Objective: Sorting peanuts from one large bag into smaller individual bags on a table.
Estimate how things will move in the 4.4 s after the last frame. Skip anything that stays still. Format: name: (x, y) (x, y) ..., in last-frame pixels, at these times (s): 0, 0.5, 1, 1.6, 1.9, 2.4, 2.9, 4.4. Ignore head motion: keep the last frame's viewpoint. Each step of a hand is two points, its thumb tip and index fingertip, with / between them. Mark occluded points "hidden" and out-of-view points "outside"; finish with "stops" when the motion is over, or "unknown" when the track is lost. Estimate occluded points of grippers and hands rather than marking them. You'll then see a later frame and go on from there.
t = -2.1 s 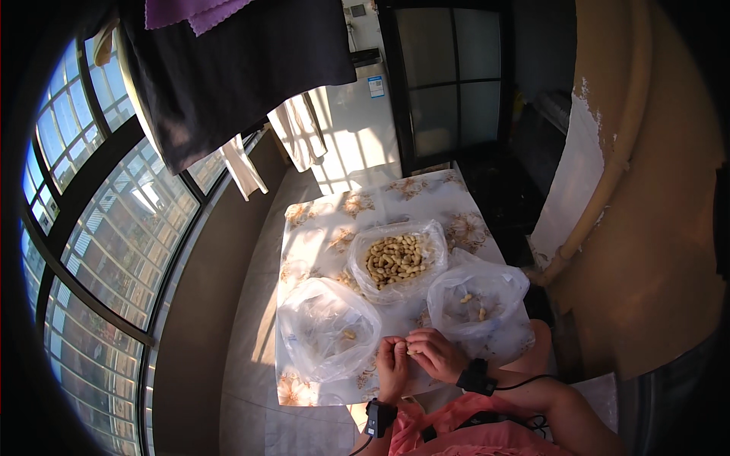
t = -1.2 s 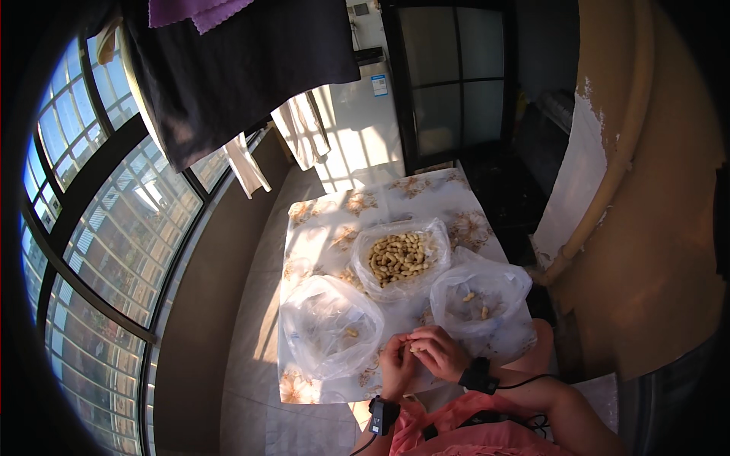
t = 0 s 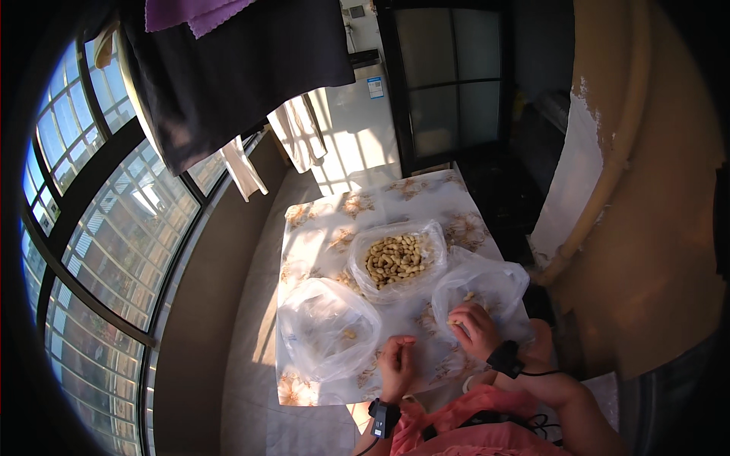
right hand: (455, 326)/(454, 319) (454, 326)/(455, 319) (454, 326)/(454, 318) (454, 326)/(454, 318) (454, 326)/(455, 318) (457, 323)/(457, 315) (450, 328)/(455, 323) (365, 373)/(354, 353)

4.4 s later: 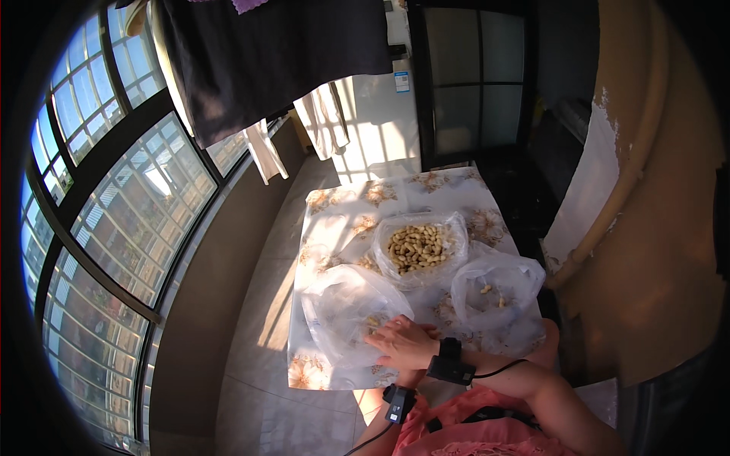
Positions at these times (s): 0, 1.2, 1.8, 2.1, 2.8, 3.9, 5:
left hand: (428, 334)/(424, 323) (430, 331)/(432, 336) (443, 339)/(433, 344) (443, 339)/(437, 339) (442, 338)/(436, 333) (438, 336)/(435, 333) (444, 339)/(439, 340)
right hand: (378, 359)/(369, 339) (441, 346)/(438, 333) (441, 349)/(439, 337) (443, 346)/(439, 334) (445, 343)/(440, 331) stops

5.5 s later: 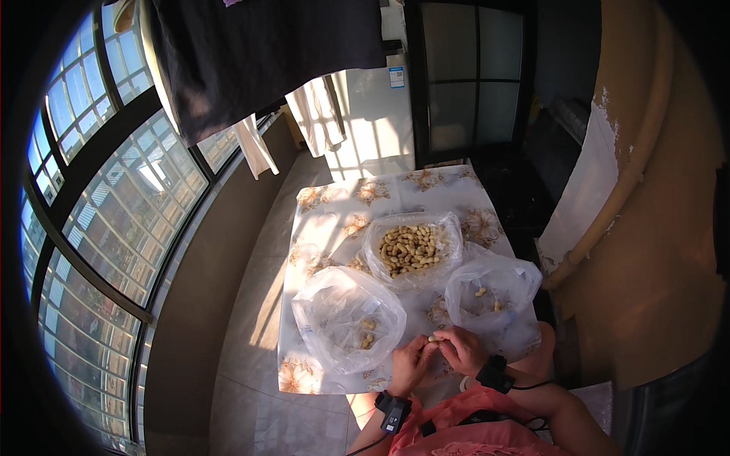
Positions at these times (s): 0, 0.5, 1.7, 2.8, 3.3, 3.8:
peanut in shell: (435, 339) (436, 337) (489, 299) stops
right hand: (440, 345)/(437, 334) (441, 343)/(438, 333) (489, 307)/(491, 298) (484, 312)/(487, 299) stops

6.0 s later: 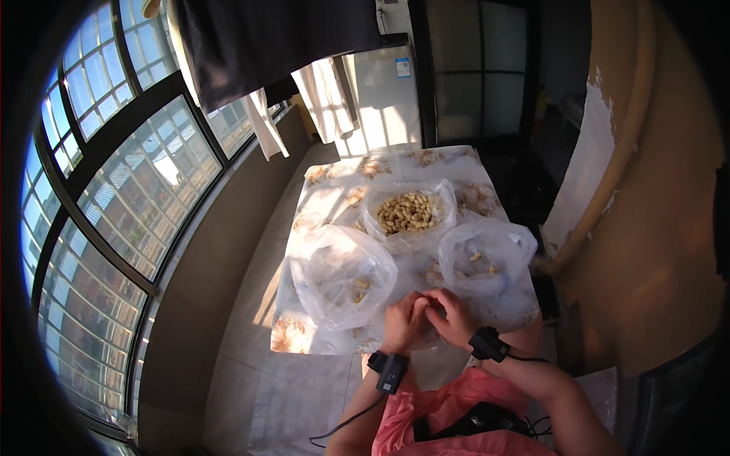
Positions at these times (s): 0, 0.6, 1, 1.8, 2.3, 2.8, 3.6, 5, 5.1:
peanut in shell: hidden hidden hidden (409, 304) (409, 307) (411, 306) (414, 305) (354, 294) (354, 293)
left hand: (427, 298)/(424, 300) (428, 295)/(421, 301) (417, 310)/(423, 303) (419, 309)/(416, 297) (420, 308)/(416, 303) (418, 307)/(414, 302) (424, 312)/(418, 303) (354, 303)/(354, 289) (356, 309)/(357, 292)

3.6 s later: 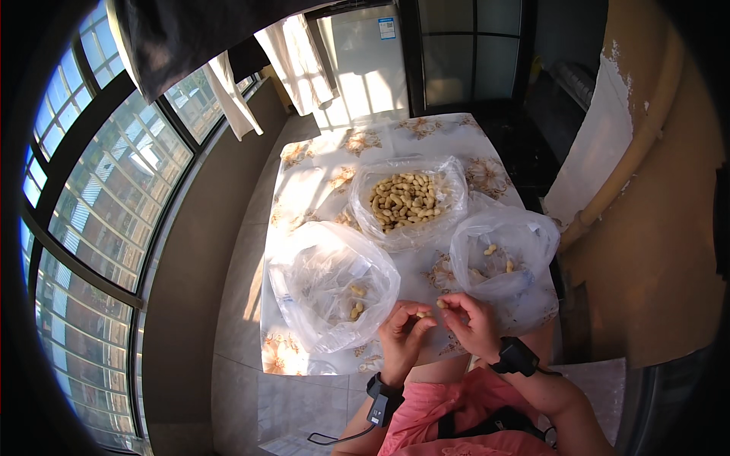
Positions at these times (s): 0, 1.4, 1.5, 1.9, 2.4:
peanut in shell: (423, 315) (350, 305) (350, 304) stops
left hand: (434, 319)/(427, 309) (351, 313)/(349, 297) (354, 317)/(353, 299) (353, 321)/(351, 289) (461, 351)/(466, 336)

